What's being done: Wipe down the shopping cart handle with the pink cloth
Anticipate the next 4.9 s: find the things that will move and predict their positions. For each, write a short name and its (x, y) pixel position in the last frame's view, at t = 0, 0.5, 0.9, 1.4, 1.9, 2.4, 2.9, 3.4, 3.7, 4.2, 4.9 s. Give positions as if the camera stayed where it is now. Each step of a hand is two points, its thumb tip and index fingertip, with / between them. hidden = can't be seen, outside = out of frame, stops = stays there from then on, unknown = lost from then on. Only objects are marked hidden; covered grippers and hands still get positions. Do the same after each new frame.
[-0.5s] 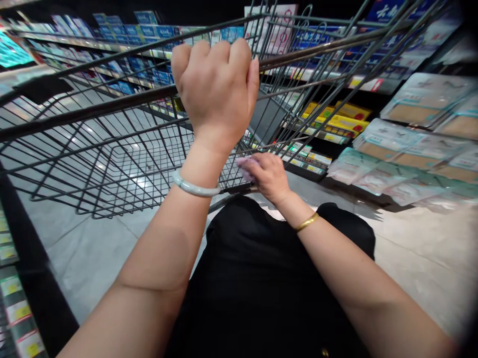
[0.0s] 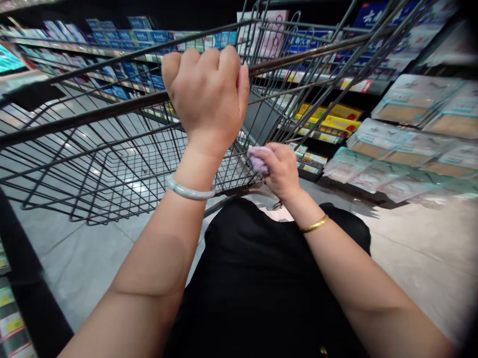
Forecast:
pink cloth: (258, 159) (268, 153) (257, 162) (263, 149) (249, 110) (253, 85) (301, 81) (281, 90) (265, 99) (270, 105) (237, 133)
left hand: (247, 67)/(245, 77) (245, 66)/(237, 76) (246, 66)/(240, 77) (219, 63)/(217, 78) (160, 76)/(167, 115) (181, 84)/(178, 119) (190, 81)/(186, 117) (189, 79)/(186, 115) (189, 79)/(188, 113) (191, 83)/(188, 113) (191, 87)/(192, 110)
right hand: (260, 163)/(251, 152) (268, 157)/(260, 145) (260, 165)/(249, 155) (265, 155)/(258, 142) (251, 116)/(249, 91) (245, 94)/(249, 52) (287, 85)/(309, 44) (271, 103)/(284, 63) (256, 112)/(262, 83) (259, 116)/(270, 85) (237, 142)/(230, 123)

